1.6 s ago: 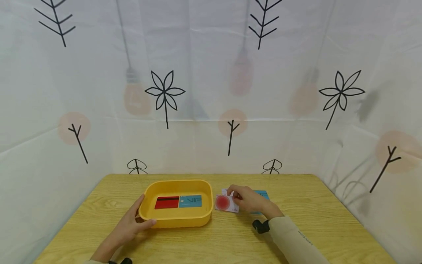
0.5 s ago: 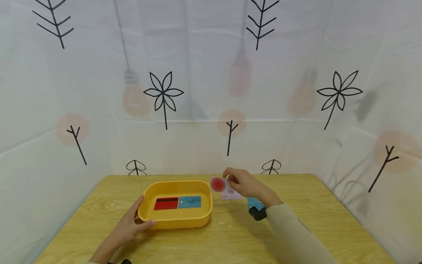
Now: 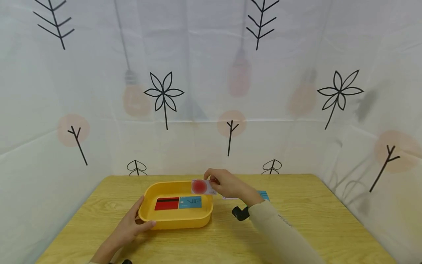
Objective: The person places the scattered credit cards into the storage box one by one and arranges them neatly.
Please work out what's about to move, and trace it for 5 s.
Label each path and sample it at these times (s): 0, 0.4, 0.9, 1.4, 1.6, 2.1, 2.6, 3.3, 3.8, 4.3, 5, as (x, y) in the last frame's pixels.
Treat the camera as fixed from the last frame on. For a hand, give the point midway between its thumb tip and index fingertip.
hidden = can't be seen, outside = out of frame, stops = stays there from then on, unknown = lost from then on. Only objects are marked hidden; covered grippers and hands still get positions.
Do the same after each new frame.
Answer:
white card with red circle: (204, 187) (190, 192) (180, 198) (174, 203) (171, 206) (167, 211) (166, 212) stops
right hand: (213, 183) (199, 187) (189, 193) (182, 198) (181, 201) (176, 208) (178, 208) (176, 212) (176, 214) (175, 213) (181, 208)

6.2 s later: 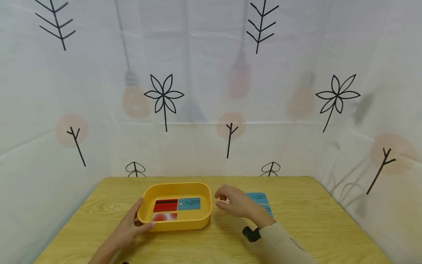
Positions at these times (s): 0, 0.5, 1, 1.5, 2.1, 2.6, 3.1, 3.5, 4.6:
right hand: (221, 203) (232, 202) (247, 205) (259, 206) (266, 210) (268, 211) (269, 213) (269, 214) (273, 214)

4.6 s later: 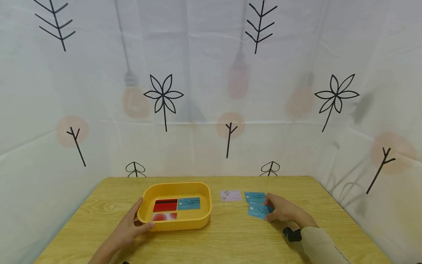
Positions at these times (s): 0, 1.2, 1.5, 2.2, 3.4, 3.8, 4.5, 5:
blue VIP card: (260, 212) (257, 210) (255, 208) (250, 205) (227, 192) (215, 192) (196, 197) (193, 201)
right hand: (272, 214) (267, 206) (266, 205) (260, 203) (237, 189) (225, 189) (206, 194) (201, 198)

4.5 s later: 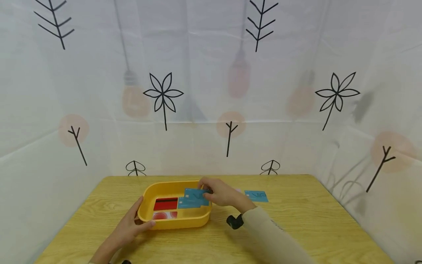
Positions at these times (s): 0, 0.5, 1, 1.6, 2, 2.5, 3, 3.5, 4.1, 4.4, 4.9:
blue VIP card: (196, 197) (193, 200) (191, 204) (190, 209) (190, 209) (190, 210) stops
right hand: (206, 193) (202, 197) (196, 199) (197, 203) (198, 204) (198, 207) (197, 209) (197, 209) (196, 207) (197, 200) (212, 193)

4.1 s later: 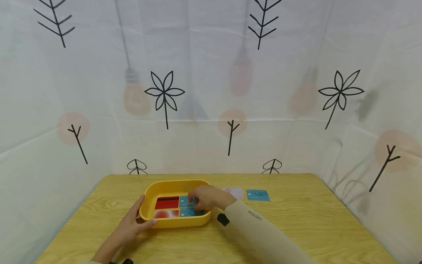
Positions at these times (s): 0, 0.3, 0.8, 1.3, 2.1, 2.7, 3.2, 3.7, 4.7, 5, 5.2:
right hand: (197, 206) (199, 199) (214, 192) (229, 189) (236, 191) (237, 195) stops

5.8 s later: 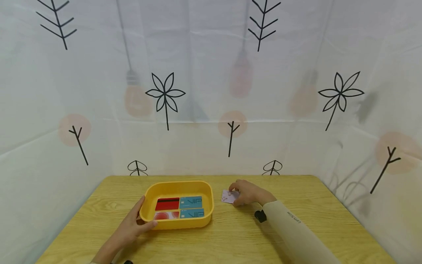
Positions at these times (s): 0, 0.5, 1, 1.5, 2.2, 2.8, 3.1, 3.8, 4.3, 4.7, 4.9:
pale lilac patterned card: (231, 197) (230, 195) (229, 191) (226, 186) (215, 181) (199, 182) (192, 183) (178, 186) (174, 191) (171, 196) (171, 197)
right hand: (237, 199) (235, 197) (234, 194) (232, 189) (220, 185) (204, 185) (197, 187) (183, 190) (178, 193) (176, 199) (176, 200)

